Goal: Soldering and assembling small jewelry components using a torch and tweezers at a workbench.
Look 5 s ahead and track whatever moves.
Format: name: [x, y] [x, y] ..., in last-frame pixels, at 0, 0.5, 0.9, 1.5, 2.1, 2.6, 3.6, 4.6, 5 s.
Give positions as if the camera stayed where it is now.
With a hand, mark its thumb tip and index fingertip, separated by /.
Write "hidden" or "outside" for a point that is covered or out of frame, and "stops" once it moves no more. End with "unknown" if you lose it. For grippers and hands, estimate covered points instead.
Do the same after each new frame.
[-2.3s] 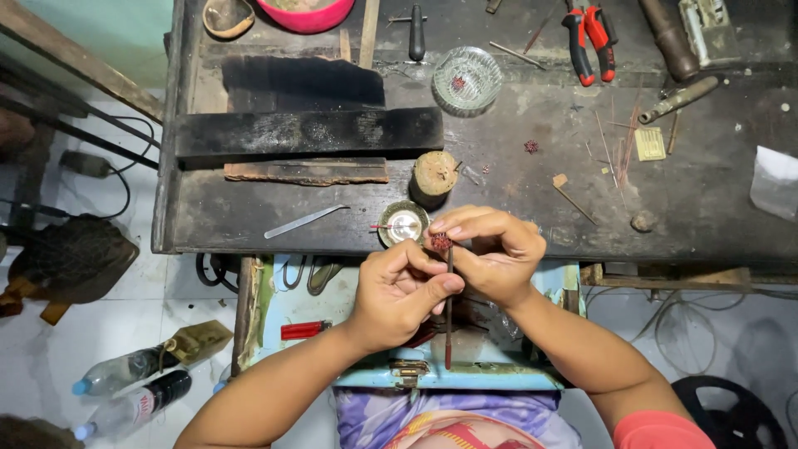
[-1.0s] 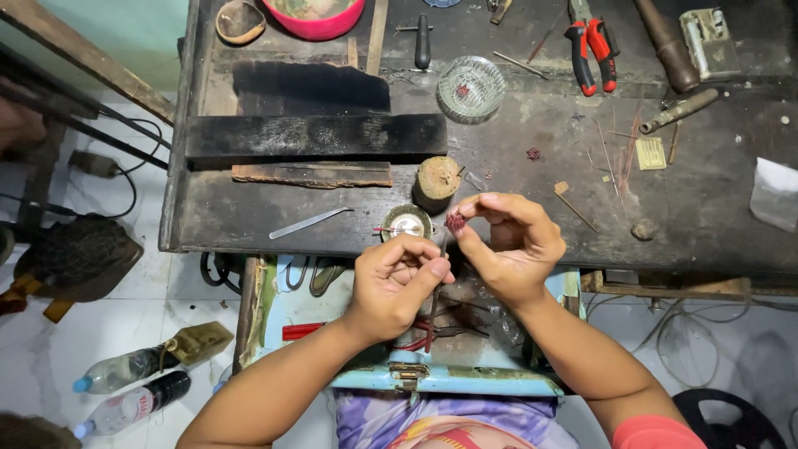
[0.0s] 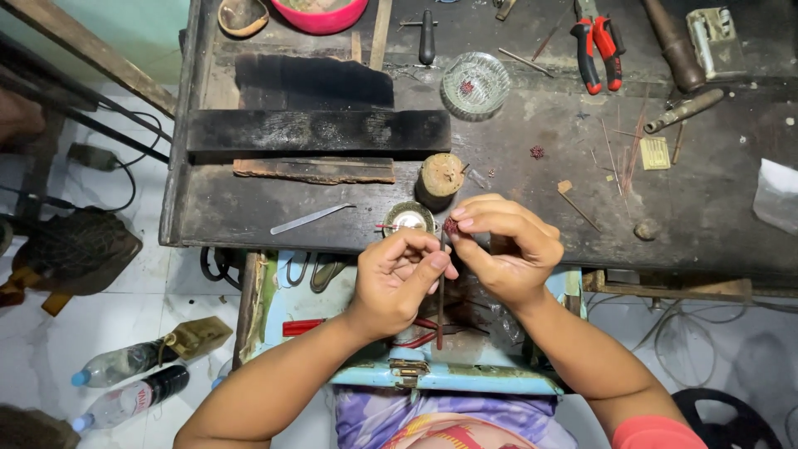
left hand: [445, 251]/[445, 252] [445, 253]/[446, 254] [446, 255]/[454, 258] [444, 250]/[451, 251] [441, 251]/[449, 253] [441, 252]/[449, 254] [453, 262]/[457, 266] stops
right hand: [448, 228]/[462, 228] [446, 231]/[461, 230] [455, 216]/[467, 221] [451, 222]/[473, 208] [451, 229]/[485, 210] [450, 230]/[484, 218] [446, 236]/[489, 211] [438, 238]/[456, 234] [440, 239]/[458, 234]

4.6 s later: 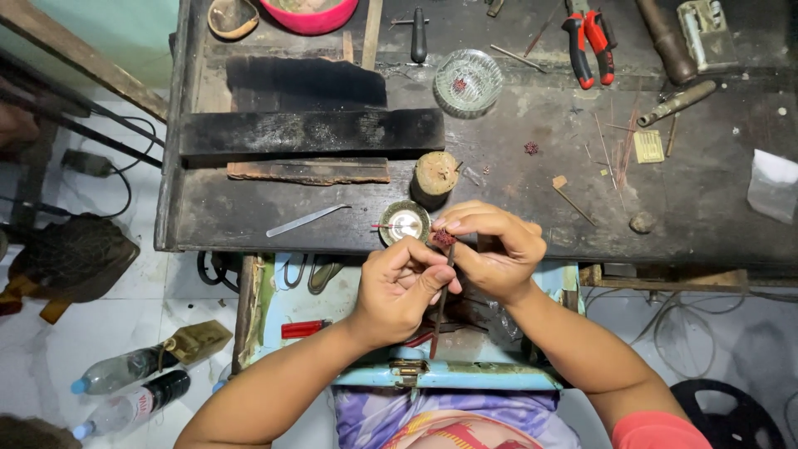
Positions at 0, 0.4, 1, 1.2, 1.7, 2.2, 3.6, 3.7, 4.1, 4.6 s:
small reddish filigree jewelry piece: [443, 238] [444, 239] [441, 219] [447, 219] [448, 220] [447, 226] [430, 229] [430, 230] [426, 226] [413, 230]
thin dark needle file: [443, 301] [444, 300] [435, 293] [436, 290] [434, 287] [441, 286] [415, 314] stops
left hand: [450, 266]/[448, 265] [451, 267]/[448, 265] [435, 252]/[443, 258] [439, 253]/[442, 257] [437, 248]/[439, 253] [438, 247]/[441, 249] [438, 236]/[428, 223] [438, 235]/[427, 225] [432, 231]/[424, 221] [421, 235]/[409, 223]
right hand: [433, 237]/[451, 233] [435, 239]/[453, 233] [439, 225]/[449, 221] [447, 220]/[460, 209] [446, 225]/[468, 209] [443, 225]/[466, 213] [531, 145]/[521, 146] [525, 149]/[510, 148] [485, 189]/[479, 178] [486, 180]/[479, 181]

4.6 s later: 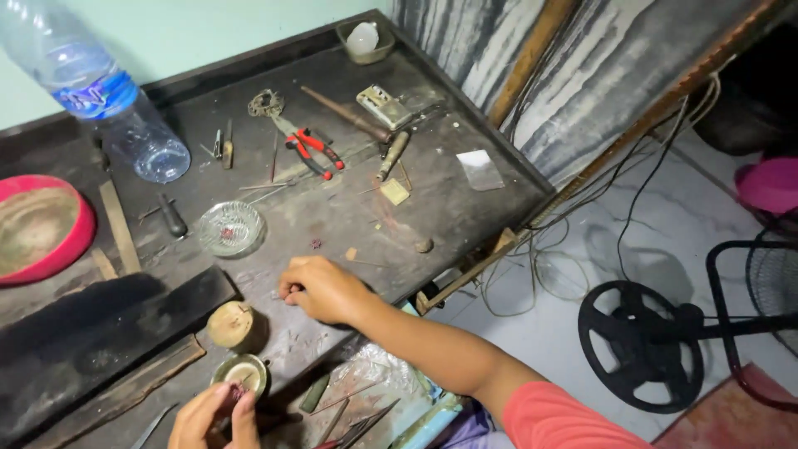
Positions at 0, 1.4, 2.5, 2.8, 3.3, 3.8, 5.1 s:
right hand: [294, 295]/[287, 301] [285, 329]/[279, 323] [319, 344]/[322, 321] [316, 349]/[312, 340] [321, 352]/[316, 333] [325, 349]/[317, 333] [319, 357]/[318, 332]

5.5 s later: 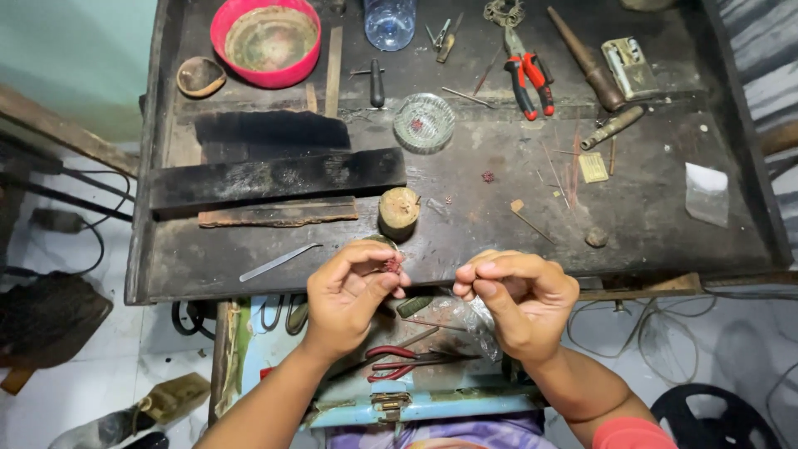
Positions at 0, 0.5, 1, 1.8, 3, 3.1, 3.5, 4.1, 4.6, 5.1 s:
right hand: [476, 281]/[480, 274] [428, 273]/[430, 272] [415, 277]/[415, 279] [413, 276]/[411, 277] [413, 273]/[417, 265] [413, 273]/[418, 266] [412, 277]/[416, 270] [406, 276]/[412, 268] [410, 269]/[417, 260] [412, 269]/[420, 255]

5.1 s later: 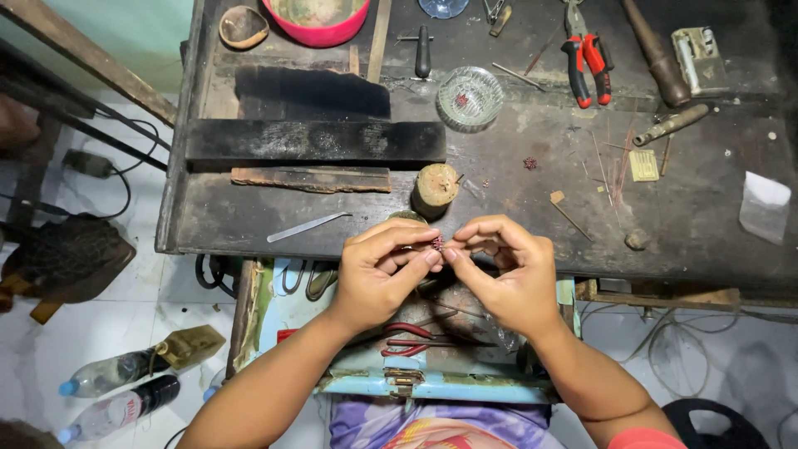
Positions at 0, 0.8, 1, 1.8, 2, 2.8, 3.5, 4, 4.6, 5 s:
small reddish filigree jewelry piece: [438, 244] [437, 242] [435, 242] [435, 245] [433, 246] [418, 234] [417, 235] [427, 246] [430, 260] [431, 259]
left hand: [433, 253]/[436, 236] [433, 253]/[435, 235] [433, 252]/[434, 234] [432, 251]/[432, 237] [434, 252]/[431, 240] [420, 240]/[420, 230] [417, 239]/[417, 226] [428, 254]/[426, 239] [431, 265]/[431, 253] [432, 263]/[431, 252]
right hand: [449, 250]/[458, 236] [450, 250]/[457, 237] [448, 249]/[456, 237] [443, 251]/[453, 244] [442, 252]/[451, 245] [475, 233]/[472, 223] [479, 205]/[477, 200] [448, 253]/[450, 254] [446, 267]/[446, 271] [451, 261]/[448, 264]

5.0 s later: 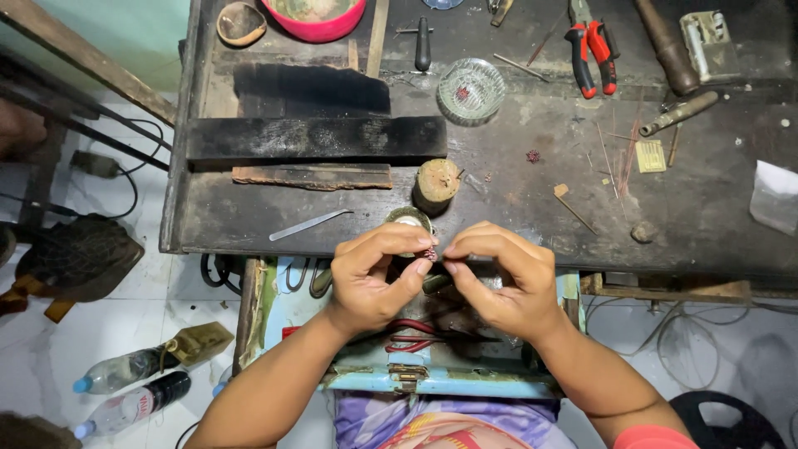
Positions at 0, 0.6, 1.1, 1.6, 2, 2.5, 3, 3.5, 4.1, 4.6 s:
right hand: [451, 256]/[447, 260] [448, 259]/[445, 265] [447, 257]/[455, 256] [447, 256]/[457, 255] [447, 259]/[455, 258] [440, 265]/[452, 265] [442, 271]/[449, 272] [439, 268]/[449, 267] [453, 268]/[448, 256] [459, 271]/[454, 260]

